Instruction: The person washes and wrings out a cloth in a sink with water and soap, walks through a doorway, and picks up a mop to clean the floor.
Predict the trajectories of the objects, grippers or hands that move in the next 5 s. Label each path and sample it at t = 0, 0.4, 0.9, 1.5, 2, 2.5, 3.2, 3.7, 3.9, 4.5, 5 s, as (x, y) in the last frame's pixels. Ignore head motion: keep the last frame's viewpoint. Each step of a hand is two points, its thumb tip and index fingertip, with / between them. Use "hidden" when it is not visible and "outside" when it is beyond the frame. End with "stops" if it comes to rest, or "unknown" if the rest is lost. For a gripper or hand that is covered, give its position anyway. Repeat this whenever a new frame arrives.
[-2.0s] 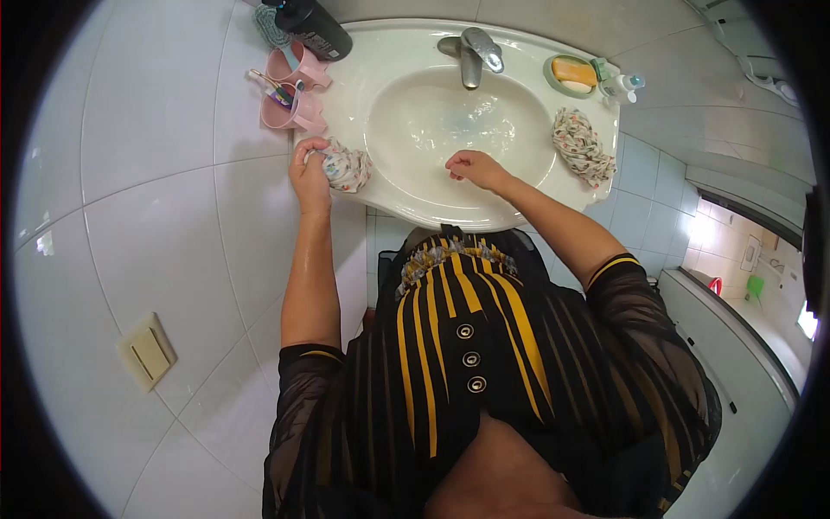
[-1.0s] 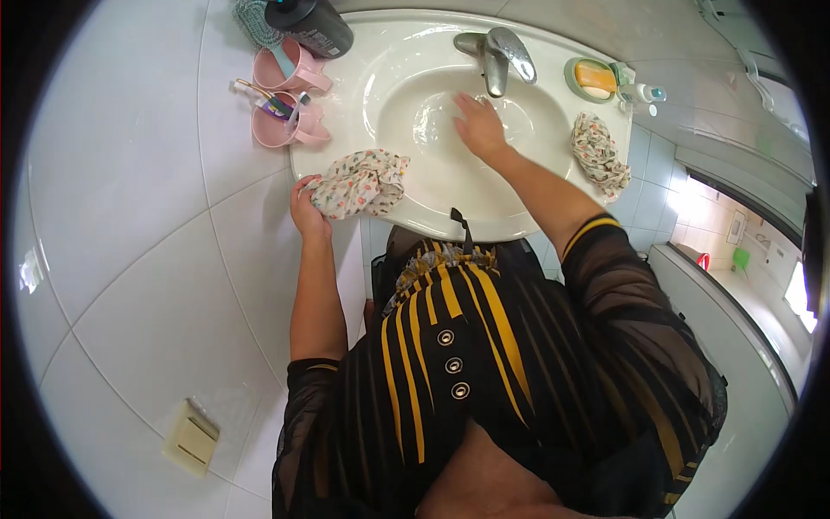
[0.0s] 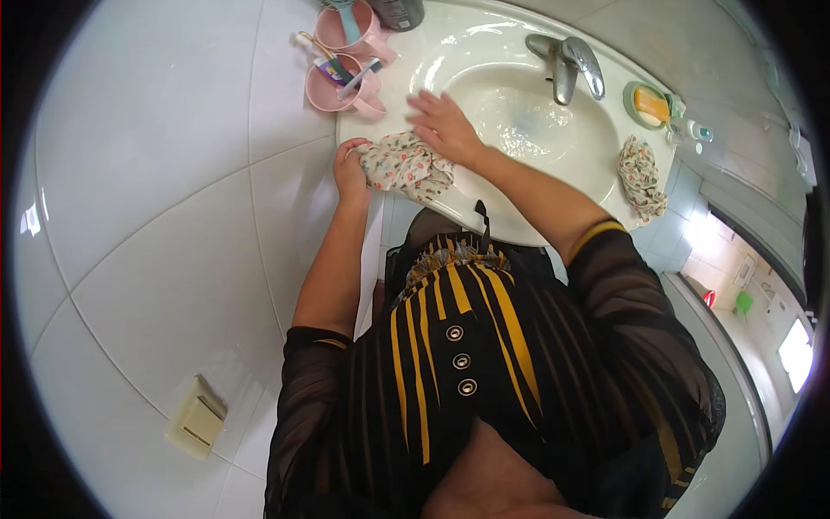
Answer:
floral cloth: (406, 166) (462, 126) (444, 54) (443, 66) (445, 66) (431, 82) (391, 69) (440, 131) (442, 84) (451, 80) (451, 80)
pink cup with toothbrushes and toothpaste: (337, 84) (337, 84) (337, 84) (343, 75) (336, 75) (326, 101) (311, 247) (303, 251) (305, 242) (318, 179) (316, 188)
pink cup with blue hairbrush: (348, 29) (348, 29) (348, 29) (348, 29) (345, 23) (351, 43) (336, 184) (327, 189) (330, 181) (339, 120) (336, 129)
black pump bottle: (399, 12) (399, 12) (399, 12) (399, 12) (399, 12) (399, 12) (399, 12) (399, 12) (399, 12) (399, 12) outside
left hand: (359, 155)/(361, 142) (370, 129)/(372, 114) (366, 106)/(370, 104) (399, 85)/(391, 71) (386, 40)/(389, 41) (378, 77)/(384, 72) (365, 231)/(373, 217) (355, 236)/(365, 221) (357, 228)/(365, 213) (366, 158)/(370, 146) (365, 167)/(369, 156)
right hand: (417, 137)/(409, 105) (464, 122)/(467, 80) (439, 76)/(431, 48) (464, 84)/(446, 61) (462, 80)/(447, 57) (450, 91)/(427, 76) (391, 74)/(375, 58) (439, 138)/(429, 148) (447, 80)/(425, 78) (400, 9)/outside (405, 16)/outside

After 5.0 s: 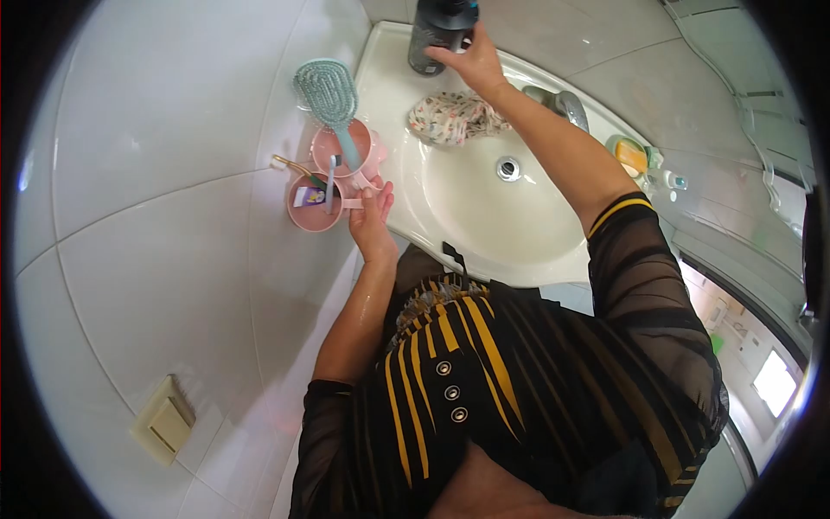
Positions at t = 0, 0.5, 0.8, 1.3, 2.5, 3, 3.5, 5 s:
floral cloth: (454, 118) (454, 118) (454, 118) (454, 118) (409, 69) (418, 53) (429, 64) (418, 48)
pink cup with toothbrushes and toothpaste: (315, 204) (317, 198) (318, 198) (317, 200) (319, 206) (321, 209) (321, 218) (322, 220)
pink cup with blue hairbrush: (344, 149) (351, 147) (352, 149) (351, 152) (353, 154) (356, 159) (358, 169) (362, 170)
black pump bottle: (440, 32) (533, 68) (516, 55) (510, 46) stops
left hand: (366, 190)/(370, 181) (368, 189)/(374, 181) (368, 192)/(375, 184) (368, 192)/(373, 183) (371, 199)/(377, 190) (371, 204)/(378, 195) (372, 212)/(378, 204) (374, 218)/(381, 207)
right hand: (429, 53)/(460, 18) (501, 87)/(538, 56) (493, 78)/(530, 48) (507, 102)/(533, 74) (403, 67)/(392, 45) (400, 56)/(397, 32) (412, 53)/(399, 40) (409, 44)/(399, 29)

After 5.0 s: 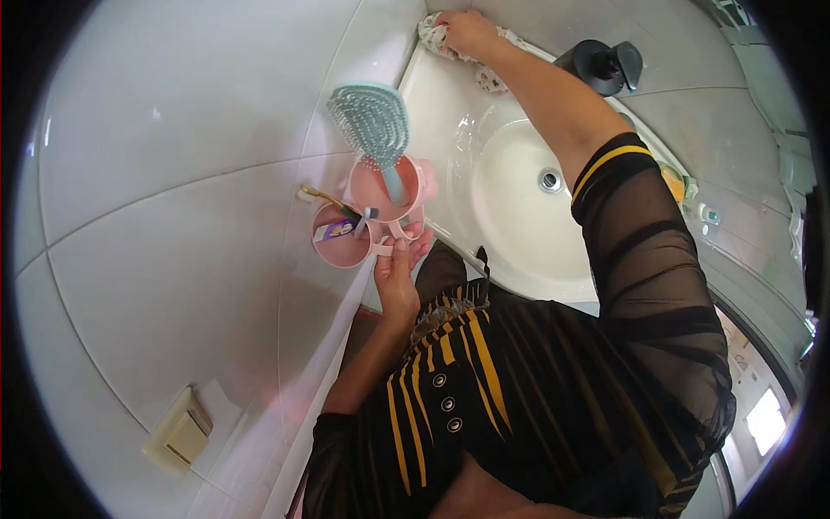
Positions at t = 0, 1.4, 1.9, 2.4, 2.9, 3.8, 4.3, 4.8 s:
floral cloth: (456, 44) (540, 212) (540, 212) (540, 212) (540, 212) (498, 213) (512, 215) (581, 199)
pink cup with toothbrushes and toothpaste: (342, 235) (369, 151) (374, 140) stops
pink cup with blue hairbrush: (389, 187) (409, 100) (414, 88) (412, 89) (409, 96) stops
black pump bottle: (593, 67) (586, 83) (455, 27) (457, 34) stops
left hand: (398, 238)/(406, 225) (429, 153)/(431, 143) (431, 140)/(434, 126) (437, 166)/(428, 146) (501, 224)/(498, 208) (485, 220)/(473, 194) (502, 216)/(495, 191) (550, 213)/(550, 191)
right hand: (448, 41)/(438, 24) (547, 105)/(577, 75) (438, 58)/(475, 23) (632, 170)/(626, 127) (633, 161)/(625, 133) (553, 205)/(550, 186) (546, 206)/(545, 187) (626, 216)/(625, 203)

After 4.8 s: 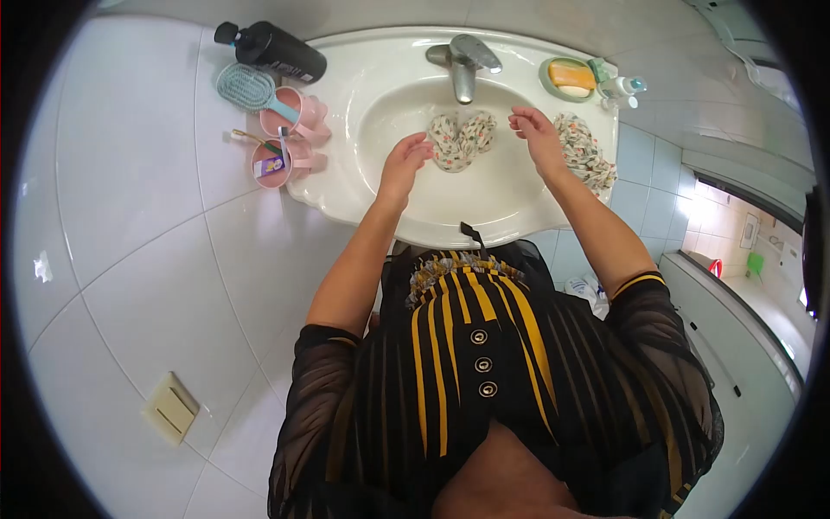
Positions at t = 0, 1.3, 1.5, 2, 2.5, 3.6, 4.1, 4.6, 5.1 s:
floral cloth: (585, 152) (593, 149) (593, 148) (591, 149) hidden (577, 94) (573, 83) (524, 60) (505, 54)
green soap dish with soap: (571, 78) (571, 78) (571, 78) (571, 78) (562, 92) (480, 156) (432, 156) (408, 151) (398, 164)
left hand: (425, 149)/(423, 132) (559, 102)/(561, 92) (560, 98)/(557, 92) (527, 102)/(520, 98) (545, 102)/(523, 96) (452, 173)/(452, 157) (408, 178)/(408, 162) (387, 173)/(385, 161) (381, 185)/(381, 177)
right hand: (518, 118)/(514, 108) (592, 180)/(606, 150) stops

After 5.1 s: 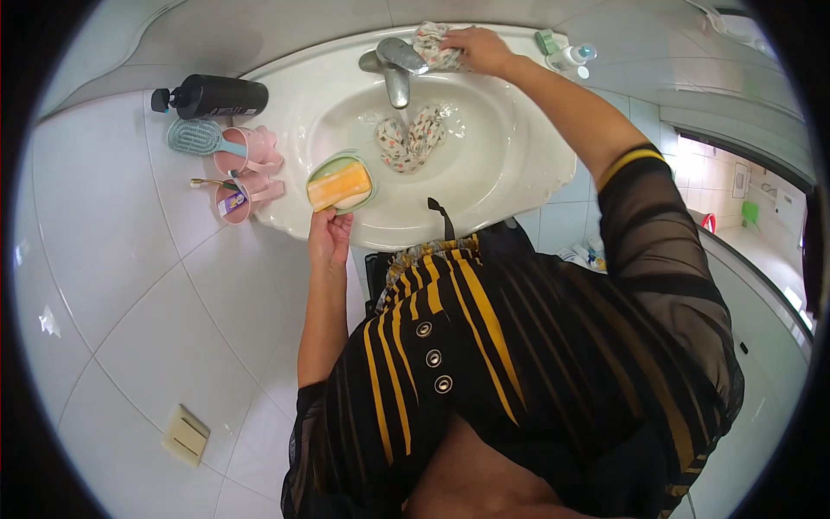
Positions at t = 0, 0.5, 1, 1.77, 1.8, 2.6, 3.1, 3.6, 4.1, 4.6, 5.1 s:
floral cloth: (410, 139) (410, 139) (410, 139) (410, 139) (410, 139) (410, 139) (410, 139) (410, 139) (410, 139) (410, 139) (388, 147)
floral cloth: (440, 45) (494, 123) (485, 83) (549, 108) (551, 109) (521, 167) (521, 167) (503, 162) (562, 113) (427, 185) (411, 181)
green soap dish with soap: (340, 186) (353, 187) (370, 199) (423, 176) (434, 168) (505, 54) (512, 57) stops
left hand: (331, 206)/(331, 197) (341, 210)/(339, 197) (356, 219)/(355, 209) (400, 195)/(402, 180) (410, 188)/(412, 173) (495, 64)/(494, 65) (509, 67)/(498, 63) (512, 83)/(503, 73) (455, 151)/(453, 143) (391, 186)/(394, 180) (392, 139)/(375, 123)
right hand: (462, 54)/(444, 46) (507, 114)/(496, 114) (511, 95)/(499, 82) (562, 134)/(560, 117) (566, 133)/(563, 117) (554, 109)/(552, 81) (552, 113)/(548, 83) (528, 181)/(519, 150) (568, 143)/(580, 115) (446, 197)/(431, 179) (400, 145)/(403, 124)

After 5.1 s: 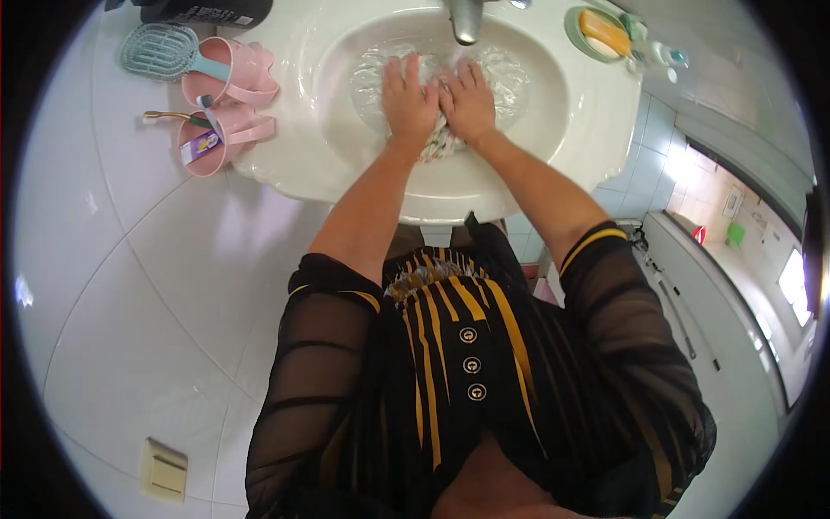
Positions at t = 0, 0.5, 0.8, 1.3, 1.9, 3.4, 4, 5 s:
floral cloth: (434, 91) hidden hidden hidden hidden hidden hidden (442, 135)
floral cloth: (440, 138) (442, 121) (455, 87) (444, 121) (469, 113) (435, 98) (460, 104) (494, 121)
left hand: (433, 81)/(415, 57) (419, 69)/(421, 51) (460, 85)/(463, 74) (433, 80)/(426, 63) (478, 86)/(467, 73) (427, 87)/(420, 70) (419, 54)/(413, 58) (424, 112)/(423, 101)
right hand: (440, 91)/(447, 67) (446, 77)/(453, 77) (476, 31)/(464, 41) (447, 84)/(450, 75) (473, 34)/(464, 45) (438, 99)/(436, 80) (448, 54)/(458, 55) (467, 140)/(475, 100)

